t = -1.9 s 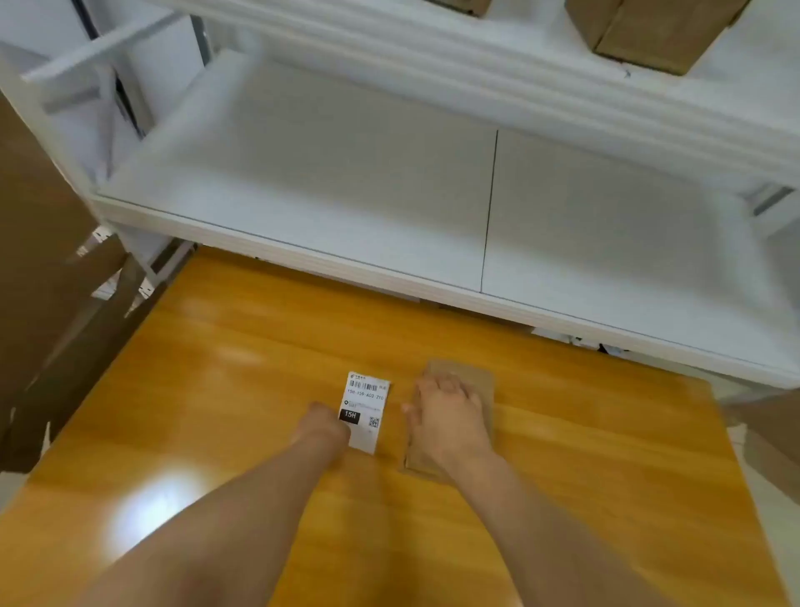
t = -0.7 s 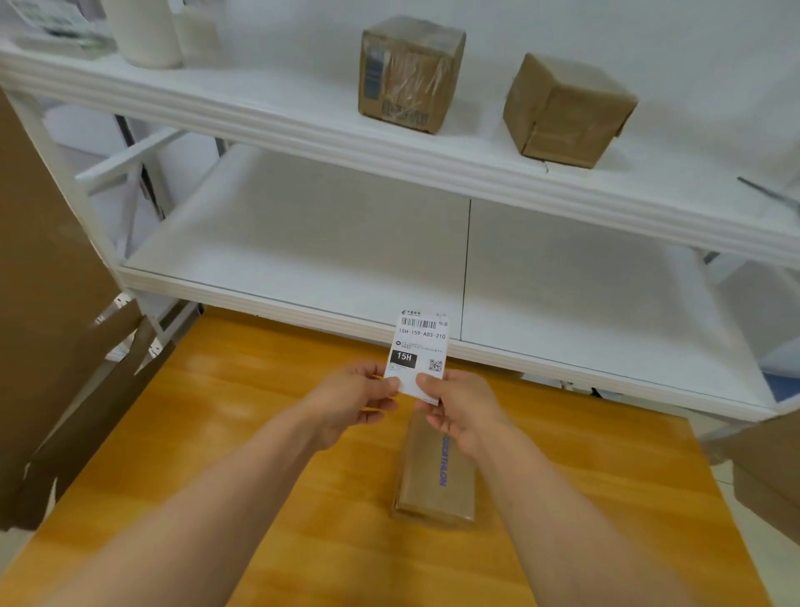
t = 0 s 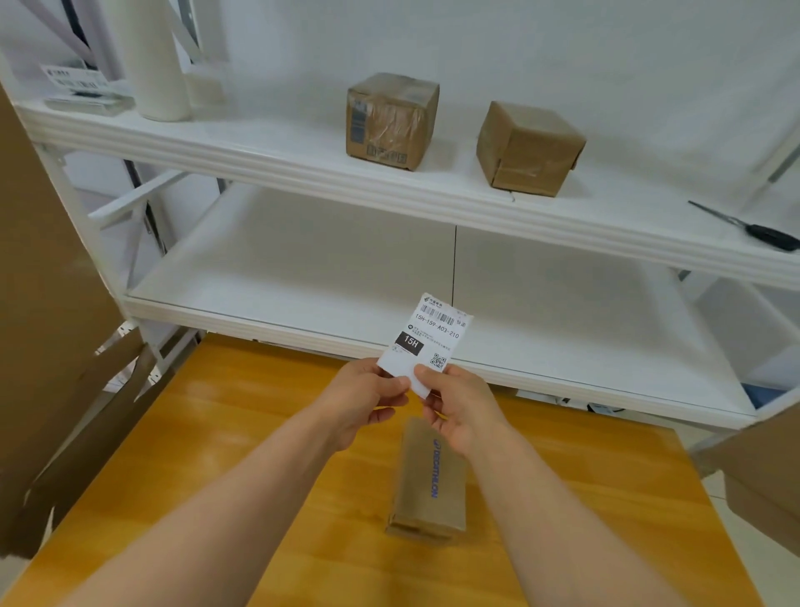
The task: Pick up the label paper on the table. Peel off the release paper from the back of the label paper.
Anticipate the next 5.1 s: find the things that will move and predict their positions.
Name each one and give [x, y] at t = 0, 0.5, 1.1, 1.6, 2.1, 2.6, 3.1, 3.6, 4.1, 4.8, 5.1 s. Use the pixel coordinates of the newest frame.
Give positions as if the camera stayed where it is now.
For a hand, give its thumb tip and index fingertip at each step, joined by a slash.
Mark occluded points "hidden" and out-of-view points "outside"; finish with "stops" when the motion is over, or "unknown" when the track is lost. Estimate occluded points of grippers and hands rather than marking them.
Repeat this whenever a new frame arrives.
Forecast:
white printed shipping label: [426, 343] [436, 337] [428, 337] [417, 348] [387, 350] [390, 355] [404, 369] [408, 368] [413, 372] [410, 370] [404, 365]
blank white release paper: hidden hidden hidden hidden hidden hidden hidden hidden [401, 378] [389, 366] [375, 358]
left hand: [410, 382]/[412, 375] [419, 387]/[417, 386] [412, 372]/[414, 377] [404, 369]/[399, 372] [396, 361]/[390, 362] [397, 365]/[398, 364] [412, 381]/[408, 376] [404, 343]/[405, 357] [392, 363]/[397, 363] [382, 376]/[391, 368] [384, 359]/[384, 352]
right hand: [414, 374]/[415, 365] [416, 364]/[417, 359] [411, 359]/[414, 359] [416, 346]/[428, 357] [401, 342]/[396, 340] [409, 345]/[401, 351] [409, 348]/[401, 356] [412, 345]/[406, 356] [422, 354]/[411, 354] [419, 359]/[411, 362] [414, 356]/[407, 359]

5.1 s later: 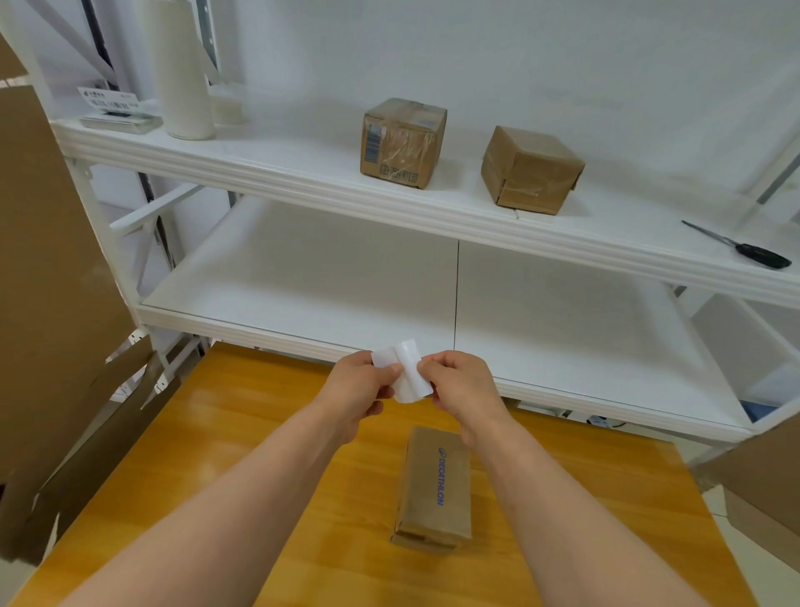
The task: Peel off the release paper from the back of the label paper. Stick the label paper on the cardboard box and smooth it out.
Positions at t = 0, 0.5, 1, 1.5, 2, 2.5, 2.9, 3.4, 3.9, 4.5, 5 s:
white printed shipping label: [414, 372] [416, 371] [413, 372] [417, 367] [417, 372] [420, 371] [411, 388] [398, 405] [406, 395] [399, 400] [406, 400]
blank white release paper: [388, 364] [386, 377] [379, 383] [371, 393] [357, 409] [347, 430] [340, 467] [338, 495] stops
left hand: [395, 366]/[394, 359] [380, 375]/[382, 367] [381, 376]/[372, 368] [376, 382]/[362, 374] [359, 409]/[334, 406] [346, 426]/[319, 432] [334, 457]/[324, 459] [330, 485]/[317, 496] [346, 442]/[337, 453] [387, 397]/[387, 404] [385, 377]/[383, 390]
right hand: [424, 363]/[418, 366] [429, 361]/[421, 365] [434, 359]/[425, 363] [438, 352]/[431, 358] [440, 355]/[434, 359] [441, 363]/[436, 364] [431, 376]/[424, 378] [418, 395]/[413, 396] [428, 388]/[420, 392] [418, 395]/[411, 397] [437, 400]/[436, 406]

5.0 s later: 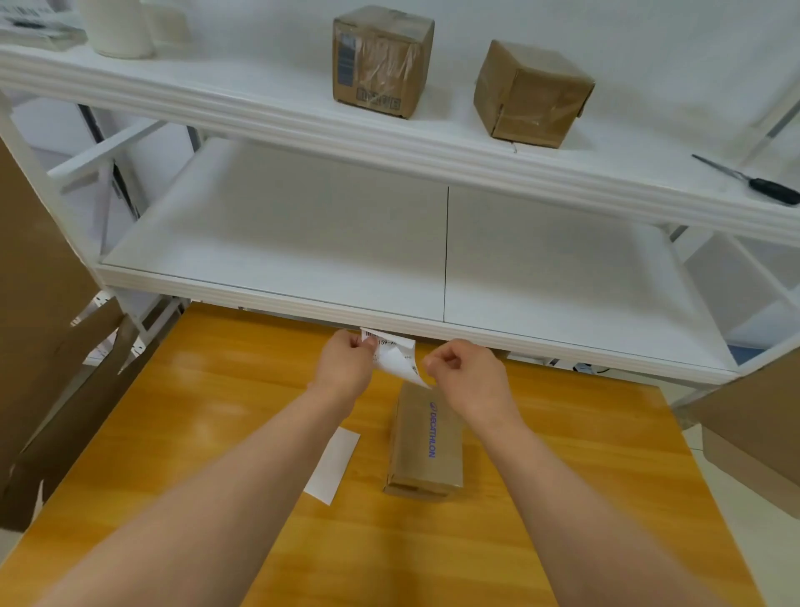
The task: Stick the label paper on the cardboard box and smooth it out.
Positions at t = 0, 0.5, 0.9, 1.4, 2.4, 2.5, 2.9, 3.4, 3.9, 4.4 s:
white printed shipping label: [395, 357] [417, 374] [428, 356] [444, 378] [435, 425] [437, 427] [436, 433] stops
left hand: [371, 333]/[369, 347] [396, 339]/[389, 341] [404, 340]/[397, 341] [425, 384]/[429, 357] [413, 433]/[421, 406] [414, 435]/[422, 405] [414, 439]/[420, 408] [419, 425]/[421, 407] [418, 425]/[419, 413] [417, 427]/[420, 414]
right hand: [427, 355]/[427, 362] [435, 361]/[449, 363] [447, 354]/[447, 344] [461, 383]/[467, 352] [450, 430]/[463, 409] [453, 432]/[465, 418] [452, 435]/[466, 431] [450, 432]/[464, 428] [443, 429]/[462, 428] [443, 426]/[460, 422]

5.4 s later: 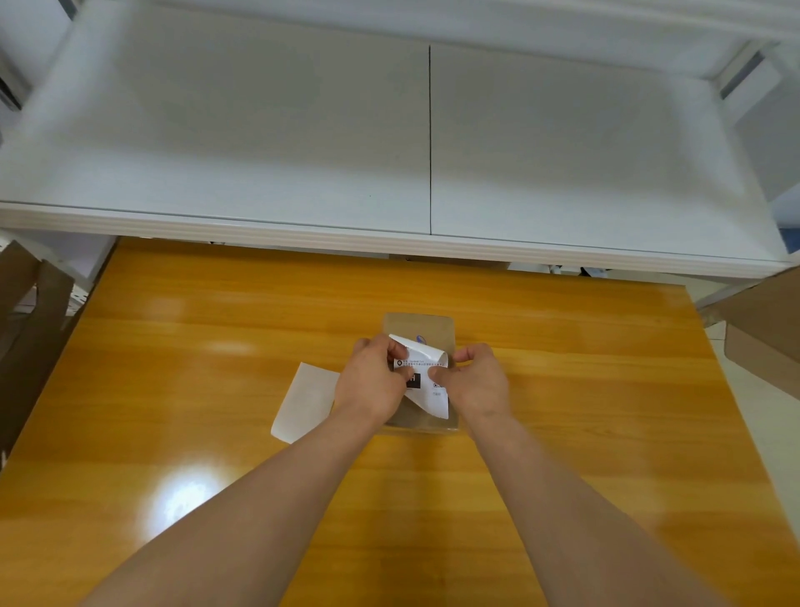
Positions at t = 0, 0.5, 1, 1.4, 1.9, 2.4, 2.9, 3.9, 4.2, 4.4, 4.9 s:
left hand: [407, 364]/[402, 352] [408, 368]/[398, 356] [409, 371]/[405, 358] [408, 370]/[408, 351] [411, 376]/[408, 351] [407, 382]/[404, 352] [406, 373]/[410, 351] [405, 376]/[407, 347] [404, 376]/[406, 344] [407, 377]/[405, 339] [408, 393]/[402, 331]
right hand: [431, 369]/[453, 357] [432, 370]/[452, 359] [433, 371]/[454, 357] [431, 376]/[457, 353] [415, 376]/[457, 348] [424, 371]/[457, 351] [417, 374]/[452, 351] [428, 365]/[413, 352] [440, 355]/[429, 333] [440, 350]/[434, 326] [427, 373]/[421, 349]

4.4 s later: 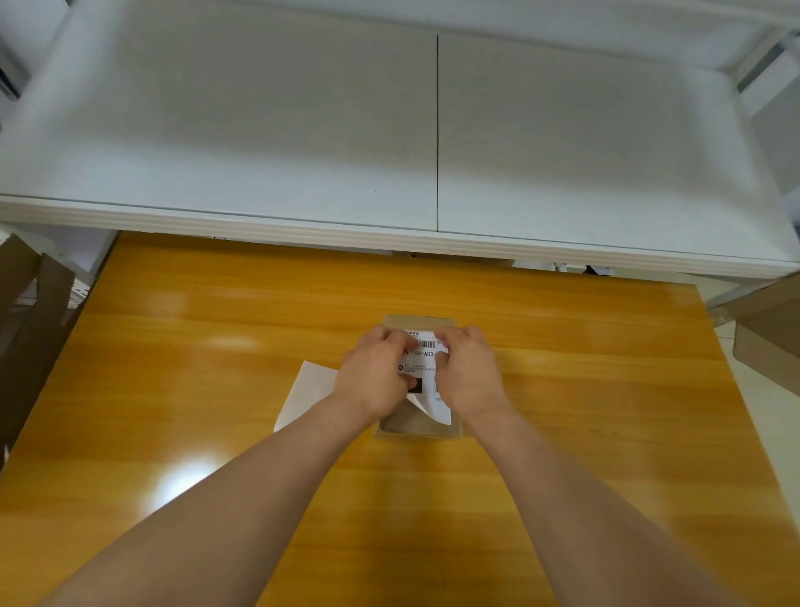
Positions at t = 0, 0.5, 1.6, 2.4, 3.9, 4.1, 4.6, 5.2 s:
left hand: [412, 378]/[411, 339] [413, 394]/[407, 330] [402, 424]/[406, 338] [418, 379]/[373, 340] [424, 373]/[402, 354] [416, 375]/[401, 356] [380, 378]/[390, 361] [420, 380]/[383, 314]
right hand: [446, 350]/[440, 325] [433, 373]/[427, 349] [419, 411]/[414, 372] [447, 382]/[455, 361] [427, 372]/[459, 362] [428, 378]/[458, 362] [452, 370]/[461, 360] [419, 383]/[452, 339]

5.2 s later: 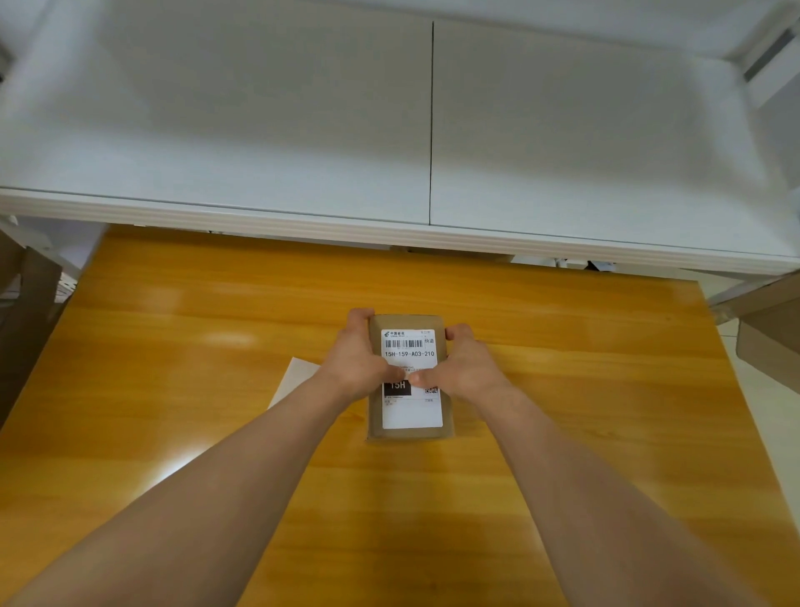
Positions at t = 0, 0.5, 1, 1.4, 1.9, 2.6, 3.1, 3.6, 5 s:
left hand: [408, 378]/[372, 310] [392, 357]/[371, 318] [403, 377]/[370, 319] [403, 377]/[370, 318] [399, 377]/[370, 322] [396, 378]/[370, 320] [397, 380]/[373, 322] [396, 371]/[371, 322] [411, 393]/[369, 342]
right hand: [408, 382]/[444, 336] [425, 353]/[441, 336] [404, 362]/[437, 341] [418, 341]/[436, 342] [411, 343]/[437, 340] [403, 389]/[437, 331] [409, 338]/[431, 323] [422, 324]/[432, 319] [413, 399]/[451, 328]

